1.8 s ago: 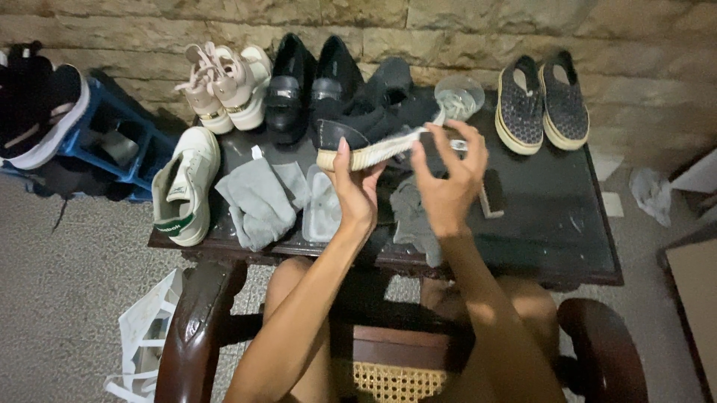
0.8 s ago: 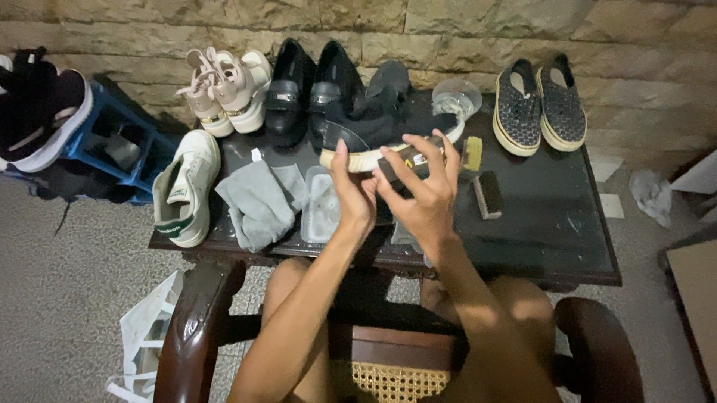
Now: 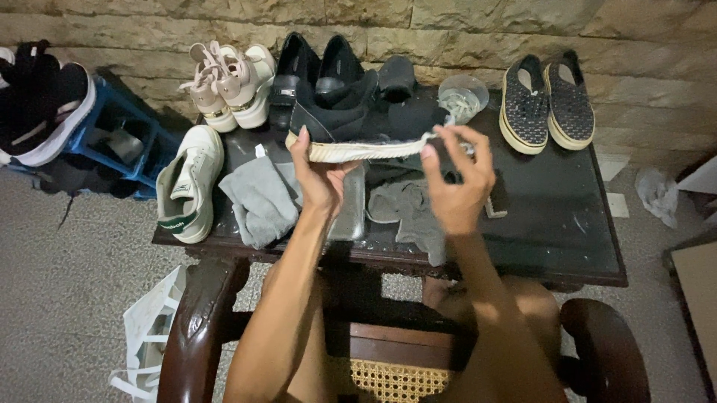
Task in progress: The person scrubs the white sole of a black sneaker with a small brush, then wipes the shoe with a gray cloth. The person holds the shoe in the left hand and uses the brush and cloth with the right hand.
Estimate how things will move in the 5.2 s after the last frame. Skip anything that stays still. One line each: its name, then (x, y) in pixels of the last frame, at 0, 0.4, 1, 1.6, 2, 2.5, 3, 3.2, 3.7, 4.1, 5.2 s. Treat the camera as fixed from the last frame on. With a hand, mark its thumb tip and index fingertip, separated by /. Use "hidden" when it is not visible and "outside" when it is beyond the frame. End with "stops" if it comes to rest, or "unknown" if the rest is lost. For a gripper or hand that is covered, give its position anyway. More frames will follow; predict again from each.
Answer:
black sneaker with white sole: (367, 123) (366, 125) (377, 130) (386, 124) (386, 123) (379, 119) (375, 123) (385, 126) stops
small black brush with white bristles: (448, 157) (454, 156) (456, 154) (490, 131) (493, 128) (470, 149) (467, 138) (419, 168) (423, 155) (404, 172) (433, 153)
left hand: (304, 133)/(322, 127) (299, 131)/(320, 127) (319, 136)/(332, 136) (311, 126)/(336, 125) (310, 129)/(335, 128) (302, 125)/(327, 123) (309, 129)/(327, 124) (343, 130)/(356, 128) (350, 144)/(347, 133) (365, 147)/(352, 141) (356, 135)/(348, 131)
right hand: (426, 146)/(436, 126) (434, 146)/(445, 129) (433, 144)/(445, 127) (479, 119)/(494, 103) (481, 117)/(496, 103) (454, 135)/(466, 119) (447, 125)/(458, 110) (393, 163)/(402, 147) (399, 151)/(409, 134) (388, 166)/(395, 146) (409, 148)/(423, 126)

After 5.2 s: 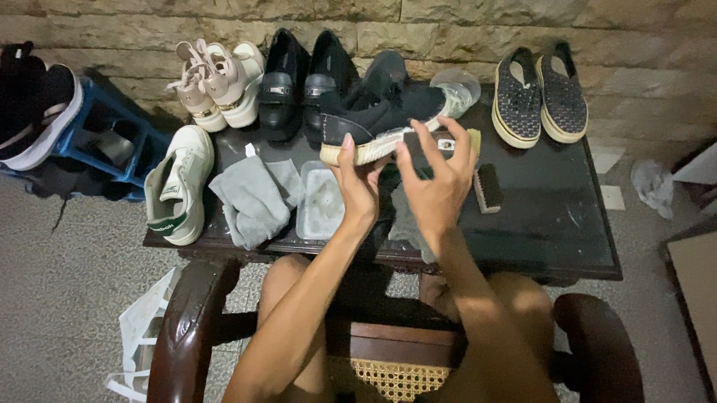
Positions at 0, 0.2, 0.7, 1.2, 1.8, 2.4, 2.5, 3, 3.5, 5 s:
black sneaker with white sole: (381, 123) (386, 122) (382, 124) (376, 123) (378, 124) (380, 123) (374, 126) (381, 126) (371, 124) (367, 118)
small black brush with white bristles: (426, 150) (407, 159) (423, 155) (407, 160) (401, 169) (398, 169) (417, 155) (396, 169) (430, 148) (443, 147)
left hand: (348, 133)/(341, 129) (356, 139)/(350, 133) (360, 137)/(346, 131) (344, 141)/(336, 136) (355, 143)/(339, 136) (349, 147)/(337, 146) (341, 149)/(332, 141) (354, 152)/(342, 154) (325, 144)/(325, 136) (284, 126)/(313, 118)
right hand: (402, 144)/(414, 122) (385, 159)/(390, 139) (400, 149)/(407, 130) (383, 156)/(392, 137) (375, 166)/(381, 146) (372, 166)/(378, 147) (393, 153)/(398, 133) (373, 169)/(374, 150) (407, 141)/(413, 121) (421, 140)/(429, 120)

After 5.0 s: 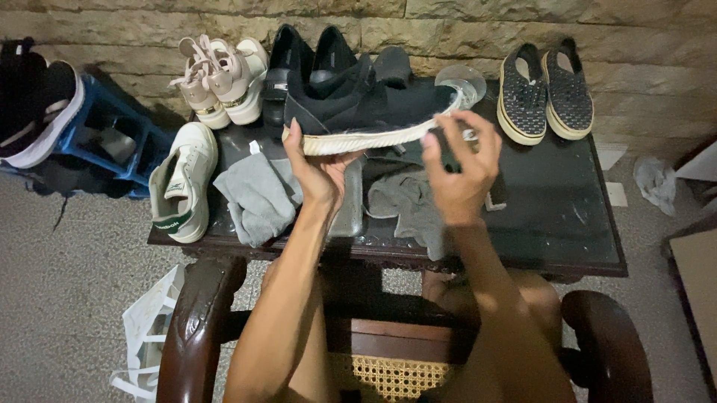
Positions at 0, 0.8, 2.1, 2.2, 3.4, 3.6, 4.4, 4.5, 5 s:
black sneaker with white sole: (372, 114) (373, 124) (378, 117) (380, 120) (363, 121) (351, 121) (375, 117) stops
small black brush with white bristles: (450, 143) (473, 127) (484, 122) (485, 123) (468, 126) (440, 153) (429, 154) (406, 166) (437, 142)
left hand: (289, 122)/(318, 114) (300, 129)/(321, 122) (293, 124)/(320, 117) (304, 123)/(332, 118) (286, 128)/(302, 122) (280, 125)/(301, 120) (326, 127)/(339, 121) (326, 132)/(336, 126) (340, 142)/(332, 132)
right hand: (428, 136)/(436, 117) (457, 113)/(465, 100) (477, 106)/(484, 91) (481, 108)/(487, 95) (456, 116)/(470, 100) (420, 140)/(433, 121) (404, 144)/(417, 124) (376, 160)/(390, 139) (410, 133)/(424, 114)

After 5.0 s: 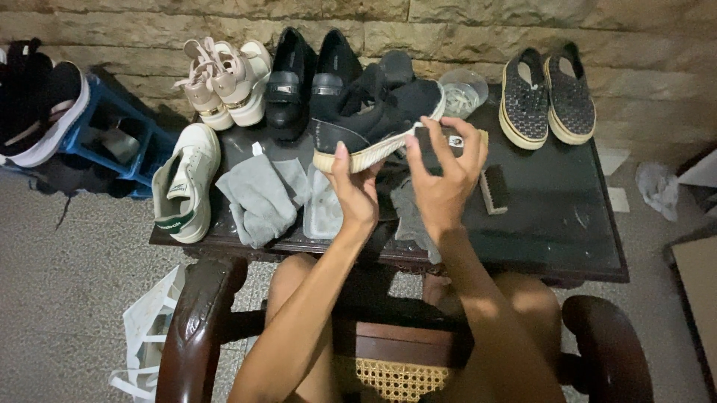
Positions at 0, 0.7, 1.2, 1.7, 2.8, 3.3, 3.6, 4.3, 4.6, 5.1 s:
black sneaker with white sole: (376, 121) (384, 124) (380, 125) (361, 128) (378, 126) (380, 123) (380, 124) (376, 120) (366, 122) (385, 121)
small black brush with white bristles: (436, 147) (425, 156) (432, 152) (427, 162) (478, 170) (477, 177) stops
dark gray cloth: (409, 217) (409, 217) (409, 217) (409, 217) (409, 217) (409, 217) (409, 217) (414, 213) (427, 189) (388, 172)
left hand: (340, 146)/(332, 136) (363, 145)/(346, 137) (353, 148)/(336, 138) (308, 141)/(309, 139) (302, 132)/(328, 132) (301, 130)/(328, 130) (300, 131)/(327, 130) (295, 132)/(323, 127) (295, 132)/(316, 127) (333, 151)/(346, 146)
right hand: (409, 137)/(424, 119) (402, 148)/(407, 129) (412, 142)/(416, 124) (410, 164)/(420, 142) (472, 171)/(496, 172) (467, 193)/(496, 191) (444, 185)/(453, 187) (407, 188)/(422, 172) (470, 145)/(456, 149) (361, 197)/(357, 201)

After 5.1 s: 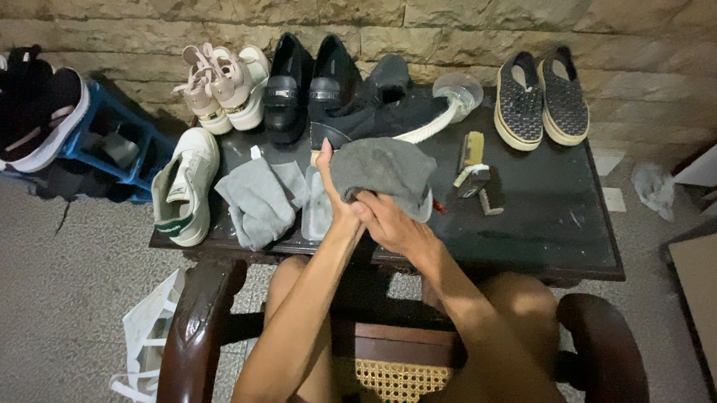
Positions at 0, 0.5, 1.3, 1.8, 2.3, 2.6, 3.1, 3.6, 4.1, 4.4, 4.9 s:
black sneaker with white sole: (383, 123) (391, 120) (368, 127) (365, 138) (364, 135) (359, 140) (353, 145) (340, 133) (349, 131) (358, 134) (357, 130)
dark gray cloth: (383, 172) (407, 174) (446, 147) (476, 156) (459, 169) (466, 158) (431, 188) (438, 192) (449, 168) (438, 179) (433, 171)
left hand: (332, 152)/(345, 147) (323, 144)/(335, 137) (294, 141)/(325, 134) (274, 140)/(298, 123) (270, 148)/(288, 128) (268, 153)/(278, 131) (263, 147)/(274, 130) (247, 152)/(261, 128) (255, 149)/(269, 128) (267, 147)/(281, 127) (271, 147)/(284, 127)
right hand: (360, 197)/(355, 202) (369, 194)/(375, 194) (428, 159)/(431, 173) (460, 166)/(461, 173) (412, 171)/(425, 194) (459, 146)/(463, 149) (452, 143)/(454, 136) (487, 140)/(482, 140) (478, 158)/(474, 147) (393, 179)/(395, 167) (398, 170)/(426, 142)

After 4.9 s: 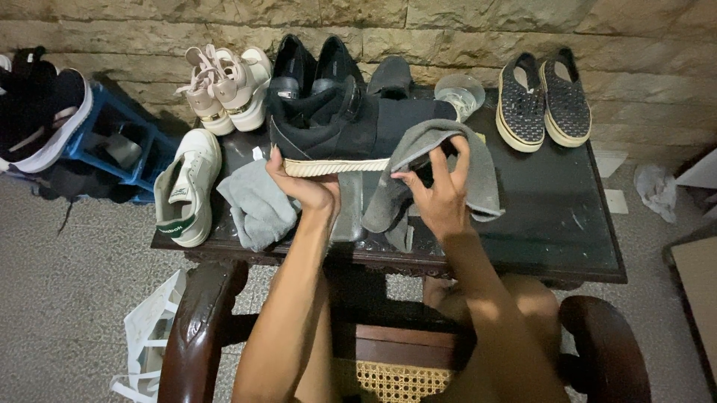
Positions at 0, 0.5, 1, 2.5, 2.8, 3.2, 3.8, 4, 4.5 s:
black sneaker with white sole: (358, 130) (356, 128) (354, 127) (360, 130) (366, 133) (368, 133) (373, 133) (364, 132) (355, 128)
dark gray cloth: (435, 170) (421, 169) (414, 183) (420, 188) (421, 191) (421, 189) (422, 189) (421, 193) (410, 196)
left hand: (272, 148)/(285, 127) (268, 144)/(294, 126) (263, 146)/(299, 129) (268, 140)/(297, 124) (267, 142)/(303, 127) (271, 140)/(306, 125) (270, 140)/(307, 122) (266, 145)/(306, 129) (280, 137)/(308, 129)
right hand: (399, 171)/(427, 142) (423, 149)/(447, 119) (439, 143)/(447, 116) (450, 148)/(460, 139) (443, 151)/(454, 155) (452, 151)/(466, 142) (438, 159)/(478, 138) (429, 158)/(443, 153) (430, 153)/(435, 133)

